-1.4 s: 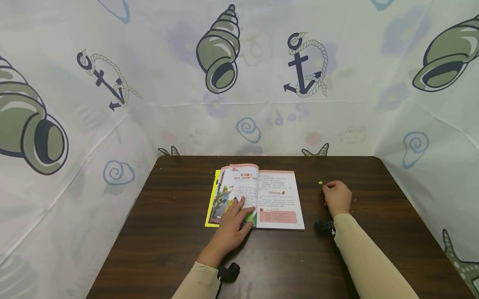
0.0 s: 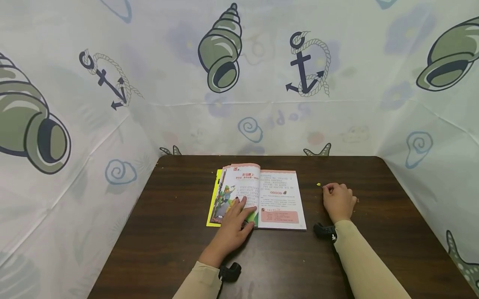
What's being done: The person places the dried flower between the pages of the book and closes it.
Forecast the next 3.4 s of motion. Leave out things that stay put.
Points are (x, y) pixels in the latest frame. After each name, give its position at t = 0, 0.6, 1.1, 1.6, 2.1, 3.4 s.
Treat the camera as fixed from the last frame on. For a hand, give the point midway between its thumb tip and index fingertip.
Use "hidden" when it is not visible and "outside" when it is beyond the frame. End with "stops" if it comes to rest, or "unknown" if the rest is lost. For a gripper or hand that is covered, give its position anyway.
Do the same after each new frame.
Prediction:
yellow-covered children's book: (257, 198) (257, 198) (257, 198) (257, 198) (258, 198) (283, 196)
small yellow dried flower: (323, 187) (328, 183) (314, 190) (276, 203) (277, 204) hidden
right hand: (319, 188) (324, 185) (309, 189) (277, 203) (294, 209) (298, 202)

